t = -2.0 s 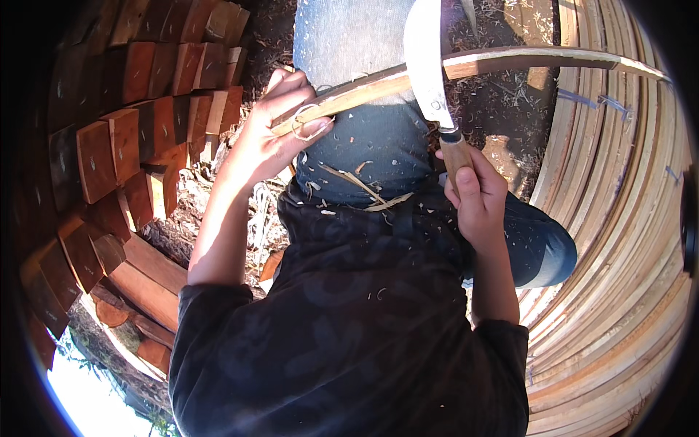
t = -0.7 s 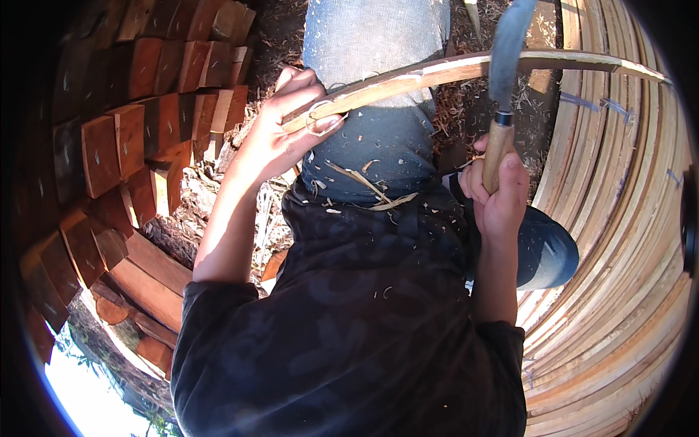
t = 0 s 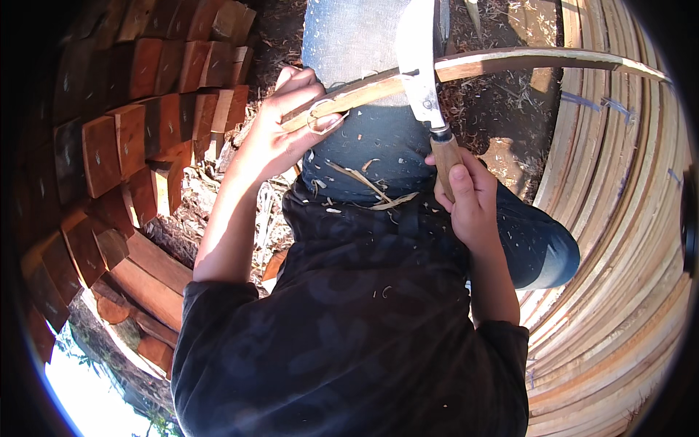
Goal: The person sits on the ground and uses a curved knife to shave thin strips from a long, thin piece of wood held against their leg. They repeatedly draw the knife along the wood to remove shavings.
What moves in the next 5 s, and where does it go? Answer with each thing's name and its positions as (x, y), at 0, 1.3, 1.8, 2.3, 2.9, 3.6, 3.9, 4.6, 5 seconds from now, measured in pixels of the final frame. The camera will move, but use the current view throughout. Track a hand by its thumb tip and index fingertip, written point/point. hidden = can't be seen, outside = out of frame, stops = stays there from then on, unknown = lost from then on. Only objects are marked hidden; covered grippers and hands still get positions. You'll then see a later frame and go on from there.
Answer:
curved knife with wooden handle: (427, 101) (489, 99) (497, 95) (459, 100) (428, 107) (474, 91) (445, 104) (430, 108) (420, 104)
right hand: (457, 159)/(428, 150) (491, 163)/(461, 145) (478, 164)/(451, 152) (478, 166)/(451, 152) (482, 164)/(438, 175) (506, 163)/(462, 159) (480, 165)/(444, 161) (483, 161)/(437, 182) (453, 169)/(429, 155)

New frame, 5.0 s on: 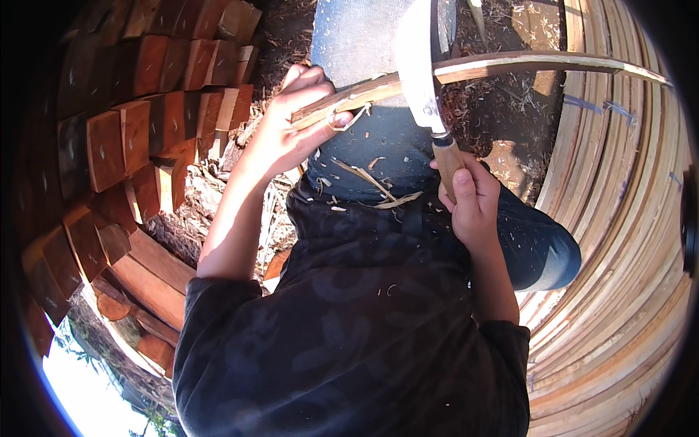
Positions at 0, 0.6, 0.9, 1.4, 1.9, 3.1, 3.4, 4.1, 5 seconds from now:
curved knife with wooden handle: (425, 105) (472, 97) (416, 112) (506, 100) (451, 115) (464, 131) (465, 126) (571, 123) (475, 131)
long thin wooden strip: (484, 64) (491, 64) (485, 67) (490, 61) (513, 66) (533, 75) (535, 63) (552, 55) (542, 59)
left hand: (354, 123)/(331, 113) (356, 121)/(333, 112) (358, 125)/(330, 113) (355, 123)/(339, 101) (363, 130)/(341, 111) (405, 133)/(389, 88) (450, 136)/(434, 57) (569, 83)/(581, 65) (563, 90)/(581, 79)
right hand: (457, 168)/(433, 155) (492, 165)/(457, 150) (459, 172)/(426, 162) (527, 178)/(470, 167) (486, 197)/(456, 173) (516, 219)/(454, 216) (520, 215)/(455, 210) (570, 209)/(513, 191) (526, 218)/(452, 236)

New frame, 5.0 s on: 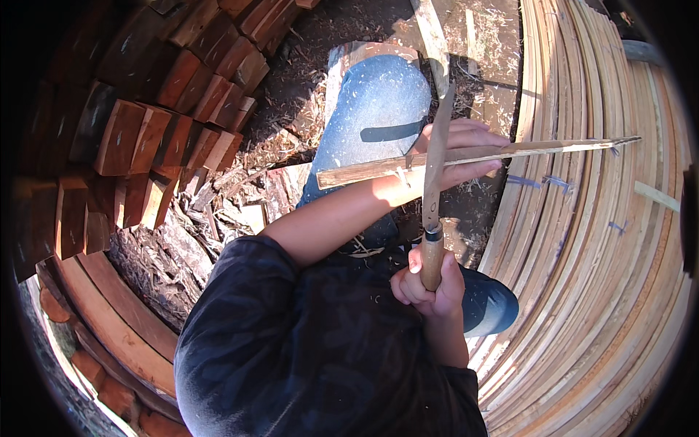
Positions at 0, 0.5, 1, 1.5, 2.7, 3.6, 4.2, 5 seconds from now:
curved knife with wooden handle: (431, 199) (443, 186) (440, 196) (413, 193) (470, 187) (406, 201) (412, 207) (393, 206)
right hand: (464, 252)/(412, 268) (453, 240)/(415, 232) (460, 249)/(420, 242) (440, 251)/(405, 239) (474, 237)/(432, 232) (435, 253)/(398, 245) (447, 247)/(402, 268) (435, 252)/(386, 261)

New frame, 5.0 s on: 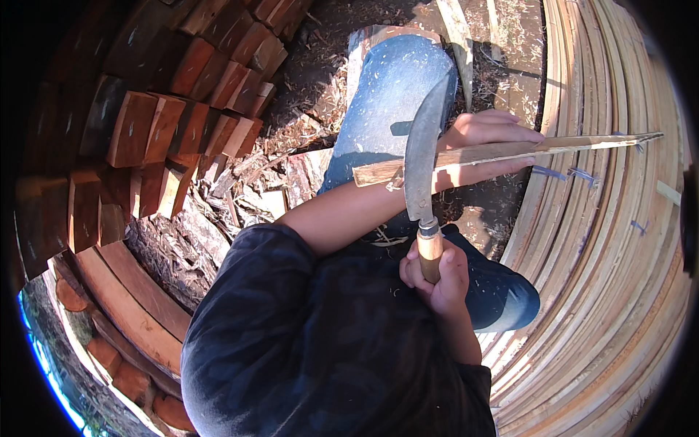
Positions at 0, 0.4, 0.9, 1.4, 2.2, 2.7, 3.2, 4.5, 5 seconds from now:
curved knife with wooden handle: (419, 194) (504, 188) (419, 194) (401, 205) (387, 208) (555, 245) (528, 236) (546, 192) (512, 187)
long thin wooden strip: (509, 151) (510, 153) (509, 153) (513, 150) (533, 150) (538, 133) (542, 191) (573, 156) (532, 151)
left hand: (528, 166)/(539, 145) (527, 168)/(537, 145) (526, 168)/(538, 145) (525, 169)/(536, 146) (528, 168)/(540, 146) (527, 145)/(531, 126) (444, 214)/(463, 208) (400, 203)/(410, 188) (413, 198)/(389, 189)
right hand: (462, 246)/(410, 252) (489, 244)/(444, 231) (454, 255)/(420, 245) (439, 251)/(417, 238) (427, 261)/(410, 244) (524, 272)/(519, 257) (491, 252)/(491, 245) (518, 203)/(523, 207) (503, 214)/(518, 210)

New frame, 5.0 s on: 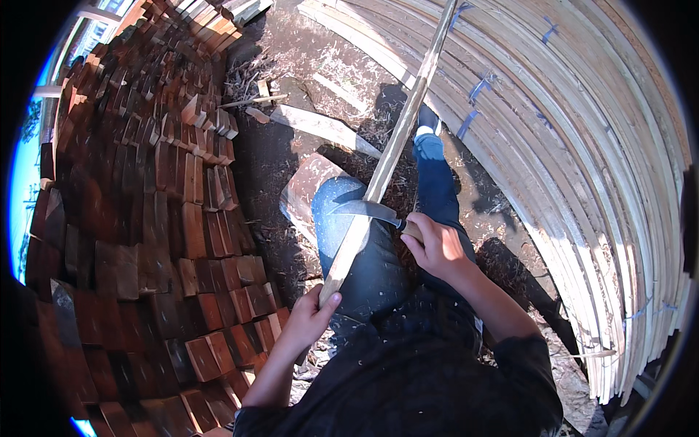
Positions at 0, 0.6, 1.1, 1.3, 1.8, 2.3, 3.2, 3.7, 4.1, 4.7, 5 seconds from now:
curved knife with wooden handle: (388, 216) (416, 200) (439, 158) (400, 200) (387, 203) (391, 196) (392, 202) (402, 182) (417, 154) (437, 133) (393, 172)
long thin wooden strip: (384, 173) (403, 186) (401, 188) (401, 188) (390, 191) (388, 200) (386, 201) (383, 205) (382, 200) (388, 193) (387, 192)
left hand: (338, 294)/(335, 297) (354, 295)/(354, 307) (348, 282)/(352, 314) (348, 281)/(350, 315) (333, 274)/(335, 315) (335, 275)/(335, 313) (336, 276)/(337, 313) (334, 276)/(333, 315) stops
right hand: (405, 236)/(413, 219) (427, 212)/(447, 206) (447, 176)/(464, 181) (414, 209)/(435, 206) (401, 225)/(411, 208) (411, 209)/(433, 196) (401, 214)/(424, 215) (408, 199)/(435, 207) (418, 163)/(438, 172) (436, 146)/(457, 158) (404, 186)/(432, 189)

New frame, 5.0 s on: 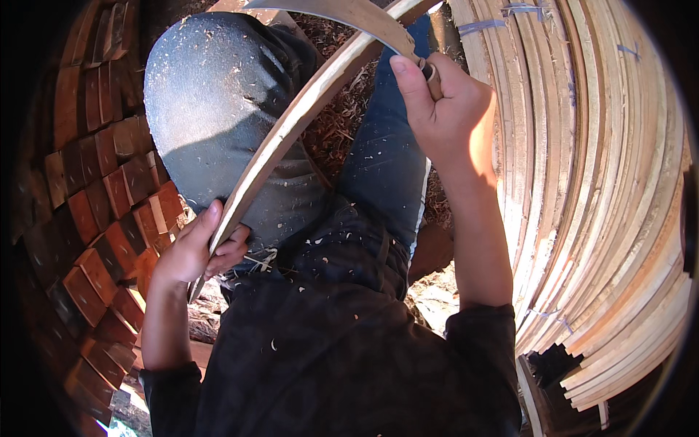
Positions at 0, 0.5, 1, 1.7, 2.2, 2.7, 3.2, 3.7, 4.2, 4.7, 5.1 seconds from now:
curved knife with wooden handle: (382, 28) (412, 20) (487, 9) (544, 14) (488, 5) (540, 141) (418, 131) (320, 119) (318, 98) (438, 52) (338, 101)
long thin wooden strip: (352, 57) (361, 51) (379, 56) (386, 51) (389, 54) (376, 67) (328, 46) (324, 65) (326, 61) (323, 61) (334, 61)
left hand: (210, 192)/(214, 252) (212, 193)/(215, 252) (229, 204)/(236, 255) (232, 204)/(236, 251) (243, 207)/(242, 255) (245, 227)/(244, 257) (209, 199)/(209, 230) (220, 176)/(221, 223) (219, 176)/(218, 227) (218, 181)/(215, 226) (224, 182)/(220, 228)
right hand: (393, 62)/(437, 90) (422, 41)/(453, 71) (484, 33)/(502, 68) (531, 25)/(541, 63) (490, 15)/(512, 46) (538, 146)/(533, 179) (412, 152)/(414, 180) (336, 148)/(372, 166) (337, 135)/(386, 160) (429, 84)/(445, 114) (348, 137)/(399, 161)

